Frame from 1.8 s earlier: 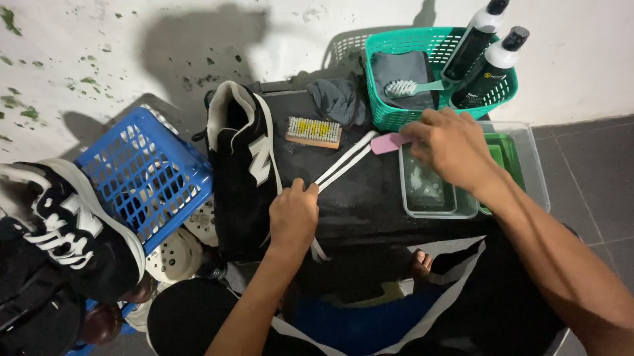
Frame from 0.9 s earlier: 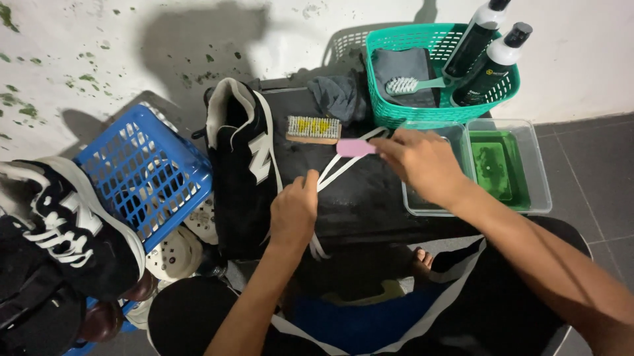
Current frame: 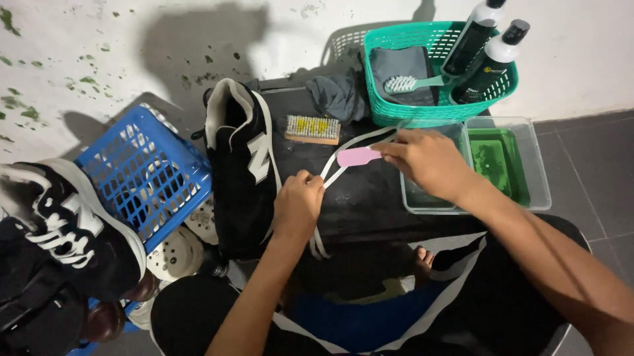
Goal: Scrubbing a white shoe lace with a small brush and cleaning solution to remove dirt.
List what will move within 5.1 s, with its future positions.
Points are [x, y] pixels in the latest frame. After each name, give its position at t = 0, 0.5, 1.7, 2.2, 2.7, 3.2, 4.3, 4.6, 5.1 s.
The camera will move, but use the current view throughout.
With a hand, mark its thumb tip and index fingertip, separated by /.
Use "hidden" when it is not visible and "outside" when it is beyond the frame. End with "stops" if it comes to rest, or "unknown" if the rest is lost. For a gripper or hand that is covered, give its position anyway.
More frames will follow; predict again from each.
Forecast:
pink scrub brush: [372, 154] [367, 160] [368, 153] [359, 163] [355, 165] [363, 151] [353, 174] [361, 163] [361, 162]
left hand: [322, 190]/[319, 189] [326, 192]/[322, 191] [322, 194]/[317, 180] [314, 190]/[315, 195] [318, 190]/[313, 183] [319, 190]/[314, 184] [324, 199]/[315, 194] stops
right hand: [386, 156]/[378, 153] [381, 160]/[371, 155] [384, 151]/[377, 149] [376, 162]/[364, 157] [374, 161]/[363, 161] [379, 150]/[374, 148] [361, 181]/[359, 176] [372, 172]/[373, 166] [370, 170]/[371, 166]

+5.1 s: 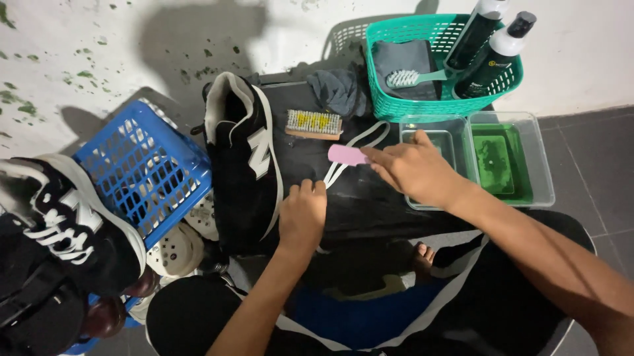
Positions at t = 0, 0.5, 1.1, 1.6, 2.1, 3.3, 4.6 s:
pink scrub brush: [362, 157] [366, 139] [381, 113] [401, 98] [387, 136] [353, 157] [364, 158]
white shoelace: [332, 176] [340, 187] [328, 174] [347, 197] [332, 188] stops
left hand: [323, 197]/[317, 194] [338, 200]/[322, 203] [325, 170]/[318, 189] [369, 121]/[357, 148] [330, 193]/[326, 208] [312, 197]/[307, 195] [320, 201]/[317, 191]
right hand: [371, 165]/[372, 162] [380, 145]/[367, 136] [403, 124]/[382, 111] [422, 111]/[402, 96] [396, 147]/[387, 136] [381, 148]/[384, 158] [375, 149]/[390, 151]

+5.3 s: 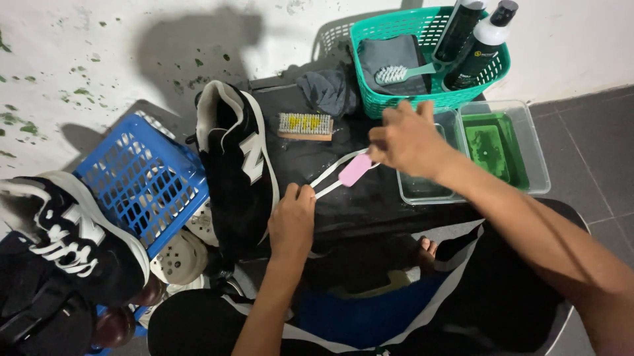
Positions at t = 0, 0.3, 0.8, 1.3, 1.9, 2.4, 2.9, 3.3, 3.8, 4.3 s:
pink scrub brush: [363, 162] [349, 162] [348, 157] [365, 146] [368, 130] [376, 142] [383, 127] [383, 124] [374, 130] [376, 129]
left hand: [313, 200]/[309, 201] [314, 199]/[309, 199] [311, 197]/[309, 207] [303, 209]/[309, 192] [302, 214]/[306, 195] [305, 200]/[305, 186] stops
right hand: [372, 152]/[389, 149] [357, 153]/[368, 154] [358, 151]/[362, 145] [375, 144]/[374, 141] [375, 129]/[371, 125] [388, 138]/[384, 135] [397, 129]/[388, 124] [394, 131]/[388, 122] [384, 135]/[377, 129] [393, 131]/[381, 127]

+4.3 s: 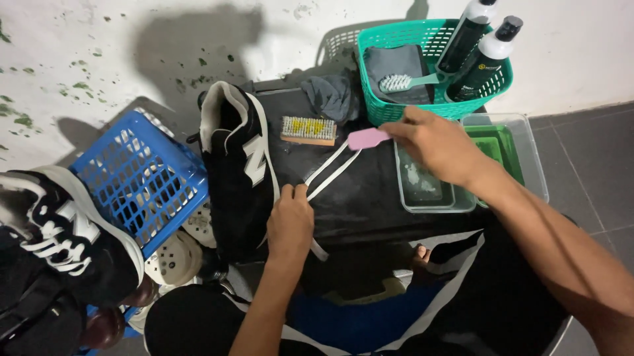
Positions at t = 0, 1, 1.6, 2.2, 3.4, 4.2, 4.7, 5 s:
pink scrub brush: [379, 135] [364, 151] [350, 176] [375, 148] [375, 152] [390, 133] [385, 135] [391, 136]
white shoelace: [319, 182] [323, 183] [328, 191] [329, 188] stops
left hand: [302, 203]/[303, 192] [315, 202]/[312, 199] [318, 197]/[318, 203] [308, 199]/[318, 194] [315, 196]/[321, 188] [311, 203]/[316, 195] stops
right hand: [396, 138]/[384, 134] [380, 157]/[372, 150] [374, 179]/[354, 175] [395, 150]/[380, 149] [396, 150]/[388, 152] [408, 138]/[400, 138] [403, 141]/[397, 138] [408, 139]/[401, 138]

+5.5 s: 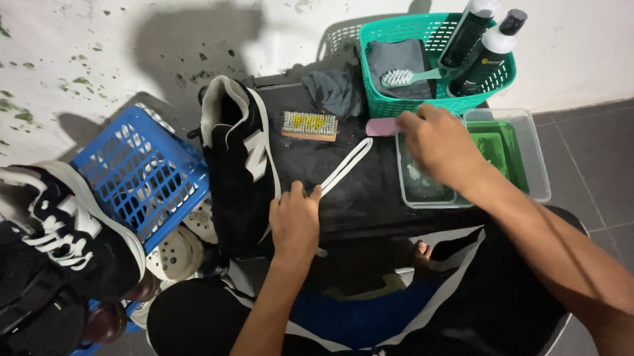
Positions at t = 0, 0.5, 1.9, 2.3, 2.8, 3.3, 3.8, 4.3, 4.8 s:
pink scrub brush: [393, 126] [382, 140] [373, 150] [370, 151] [365, 152] [356, 168] [418, 144] [441, 163] [433, 159]
left hand: [314, 199]/[320, 190] [313, 200]/[319, 189] [317, 191]/[318, 189] stops
right hand: [411, 131]/[410, 129] [398, 143]/[393, 143] [394, 152]/[383, 150] [393, 151]/[382, 153] [382, 152]/[376, 154] [378, 168]/[365, 170] [432, 141]/[415, 139] [450, 156]/[438, 156] [445, 152]/[432, 154]

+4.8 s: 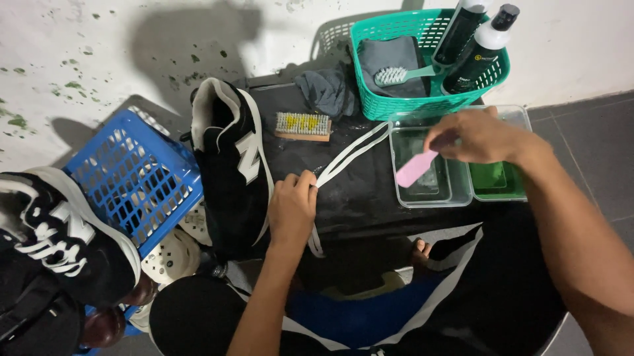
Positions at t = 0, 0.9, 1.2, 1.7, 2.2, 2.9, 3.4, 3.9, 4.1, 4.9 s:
pink scrub brush: [428, 157] [355, 161] [359, 153] [351, 169] [362, 149] [363, 147] [364, 148] [377, 137] [386, 125] [362, 144]
left hand: [314, 190]/[313, 183] [317, 186]/[317, 185] [312, 187]/[315, 181] [316, 186]/[315, 185] [315, 189]/[314, 187] [305, 199]/[313, 184] [305, 200]/[316, 179] [302, 203]/[312, 186] [302, 204]/[312, 188] [312, 189]/[313, 185]
right hand: [440, 150]/[427, 152] [380, 163]/[363, 159] [381, 162]/[375, 163] [375, 162]/[355, 165] [387, 149]/[367, 146] [381, 148]/[367, 148] [380, 154]/[371, 150] [390, 144]/[383, 138] [399, 132]/[392, 127] [381, 151]/[368, 144]

